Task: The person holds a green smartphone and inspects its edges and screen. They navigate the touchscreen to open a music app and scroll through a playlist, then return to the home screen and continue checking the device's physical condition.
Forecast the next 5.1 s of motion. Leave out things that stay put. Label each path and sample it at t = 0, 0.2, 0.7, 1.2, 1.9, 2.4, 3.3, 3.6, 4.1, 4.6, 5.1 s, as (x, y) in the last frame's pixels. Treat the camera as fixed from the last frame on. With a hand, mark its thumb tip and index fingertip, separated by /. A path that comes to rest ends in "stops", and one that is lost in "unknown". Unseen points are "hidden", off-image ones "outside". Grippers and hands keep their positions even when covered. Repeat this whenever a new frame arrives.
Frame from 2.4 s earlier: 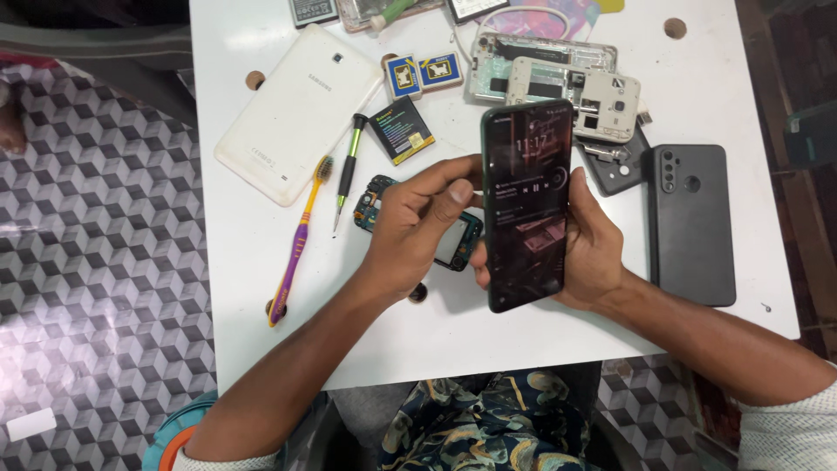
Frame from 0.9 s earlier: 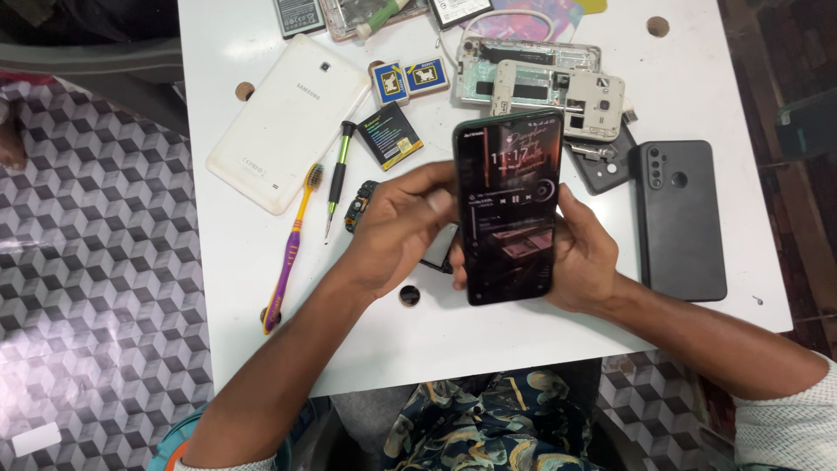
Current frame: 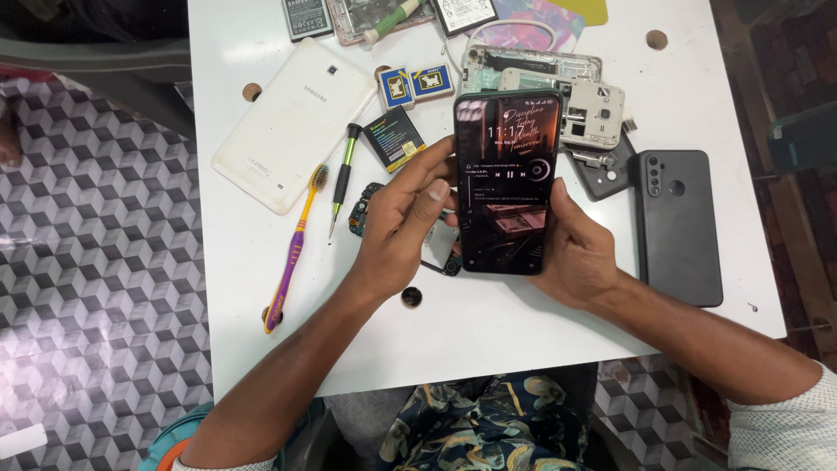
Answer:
green smartphone: (506, 183) (507, 183) (505, 186) (503, 186) (498, 194) (499, 194) (491, 202) (503, 204) (502, 204) (500, 204) (496, 207)
left hand: (441, 185)/(456, 137) (439, 183)/(461, 141) (457, 195)/(460, 141) (472, 219)/(459, 137) (449, 191)/(459, 146) (467, 215)/(458, 146) (471, 207)/(444, 143) (454, 184)/(472, 160) (456, 201)/(472, 163) (454, 201)/(471, 162) (441, 192)/(471, 172)
right hand: (560, 176)/(493, 175) (562, 177)/(490, 179) (554, 183)/(494, 176) (556, 184)/(499, 176) (545, 198)/(490, 170) (534, 205)/(494, 170) (537, 203)/(478, 181) (560, 176)/(474, 184) (549, 188)/(475, 193) (546, 186)/(466, 194) (545, 192)/(487, 190)

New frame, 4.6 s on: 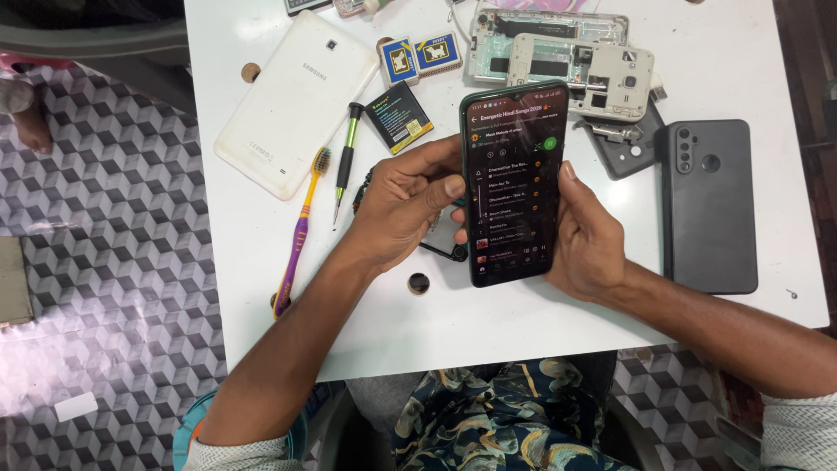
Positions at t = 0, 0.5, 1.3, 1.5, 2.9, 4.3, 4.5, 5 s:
left hand: (461, 183)/(480, 139) (445, 174)/(480, 150) (448, 177)/(476, 156) (446, 177)/(476, 155) (447, 177)/(474, 150) (459, 185)/(481, 159) (463, 185)/(484, 159) (455, 180)/(478, 152)
right hand: (564, 163)/(476, 174) (564, 169)/(499, 169) (558, 172)/(483, 177) (560, 170)/(493, 174) (511, 212)/(488, 175) (529, 188)/(492, 179) (527, 186)/(494, 183) (542, 192)/(502, 164)

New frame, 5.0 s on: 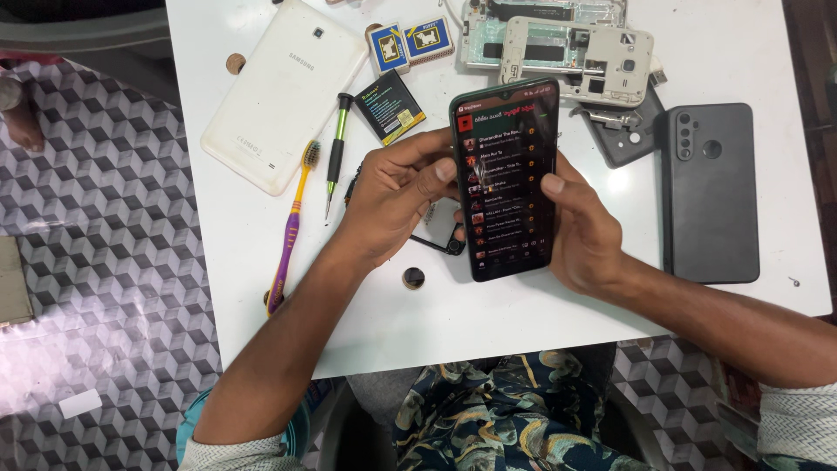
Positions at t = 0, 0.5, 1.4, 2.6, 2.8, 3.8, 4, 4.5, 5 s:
left hand: (451, 169)/(475, 138) (448, 167)/(472, 136) (448, 166)/(473, 138) (450, 164)/(479, 140) (450, 164)/(480, 139) (456, 172)/(479, 142) (456, 170)/(479, 140) (454, 170)/(480, 139) (458, 176)/(457, 88)
right hand: (541, 179)/(502, 150) (527, 226)/(503, 153) (537, 185)/(504, 151) (585, 144)/(495, 158) (587, 145)/(494, 156) (516, 183)/(498, 170) (514, 185)/(496, 172) (578, 146)/(494, 163) (565, 151)/(474, 166)

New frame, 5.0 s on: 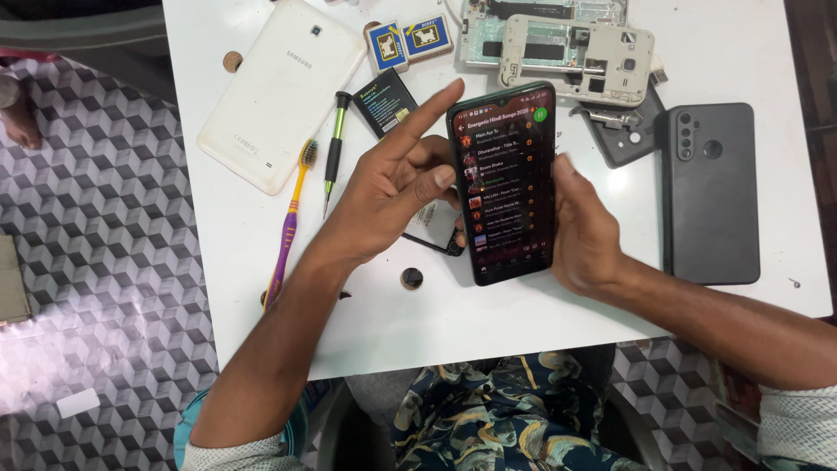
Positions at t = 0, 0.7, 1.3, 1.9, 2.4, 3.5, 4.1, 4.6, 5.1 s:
green smartphone: (506, 183) (498, 186) (493, 189) (492, 188) (494, 188) (491, 189) (492, 191) (489, 194) (486, 187)
left hand: (456, 176)/(455, 89) (448, 188)/(453, 103) (442, 182)/(447, 104) (442, 180)/(445, 103) (431, 163)/(448, 101) (441, 192)/(446, 106) (439, 186)/(445, 108) (435, 181)/(444, 101) (411, 149)/(435, 87)
right hand: (563, 151)/(472, 167) (570, 153)/(483, 167) (568, 150)/(477, 167) (566, 156)/(472, 165) (507, 236)/(484, 168) (560, 160)/(464, 173) (560, 160)/(465, 173) (566, 151)/(470, 167) (493, 217)/(476, 170)

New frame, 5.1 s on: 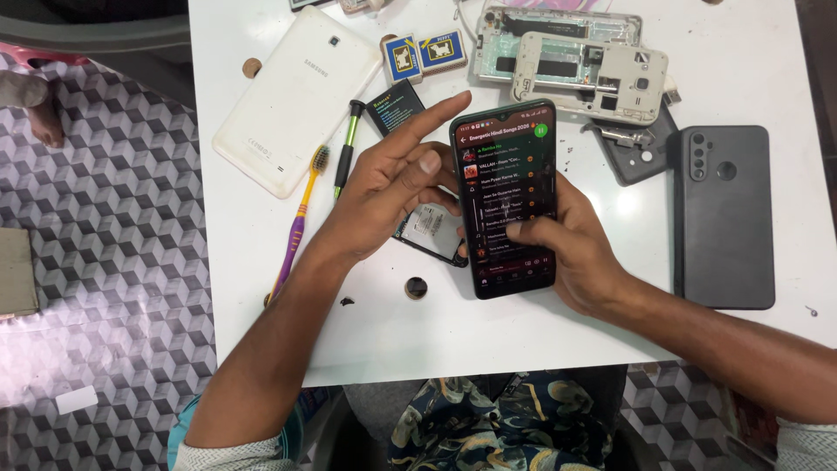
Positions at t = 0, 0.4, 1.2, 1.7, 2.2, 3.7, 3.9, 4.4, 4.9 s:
green smartphone: (507, 199) (508, 200) (509, 200) (508, 199) (506, 199) (525, 176) (523, 176) (511, 184) (509, 191)
left hand: (437, 157)/(462, 97) (437, 159)/(465, 107) (439, 159)/(465, 105) (438, 159)/(465, 107) (436, 159)/(462, 105) (225, 87)/(203, 57) (298, 81)/(287, 77) (335, 89)/(339, 74) (414, 139)/(427, 104)
right hand: (513, 229)/(497, 181) (549, 177)/(493, 185) (518, 233)/(499, 183) (539, 177)/(495, 185) (516, 212)/(494, 180) (567, 163)/(512, 143) (570, 160)/(511, 140) (575, 168)/(496, 155) (572, 164)/(480, 170)

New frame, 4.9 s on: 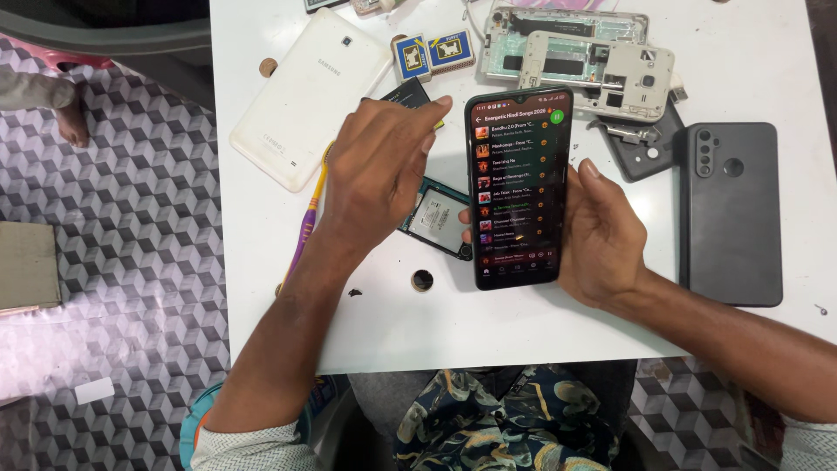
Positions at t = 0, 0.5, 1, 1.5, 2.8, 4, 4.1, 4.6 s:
green smartphone: (519, 188) (522, 212) stops
left hand: (427, 137)/(440, 103) (466, 175)/(473, 108) (472, 198)/(478, 123) (478, 214)/(480, 123) (468, 214)/(481, 128) (474, 228)/(483, 126) (474, 229)/(483, 127) (465, 221)/(480, 128)
right hand: (581, 161)/(490, 169) (585, 146)/(493, 202) (581, 150)/(493, 211) (584, 152)/(496, 212) (578, 159)/(492, 202) stops

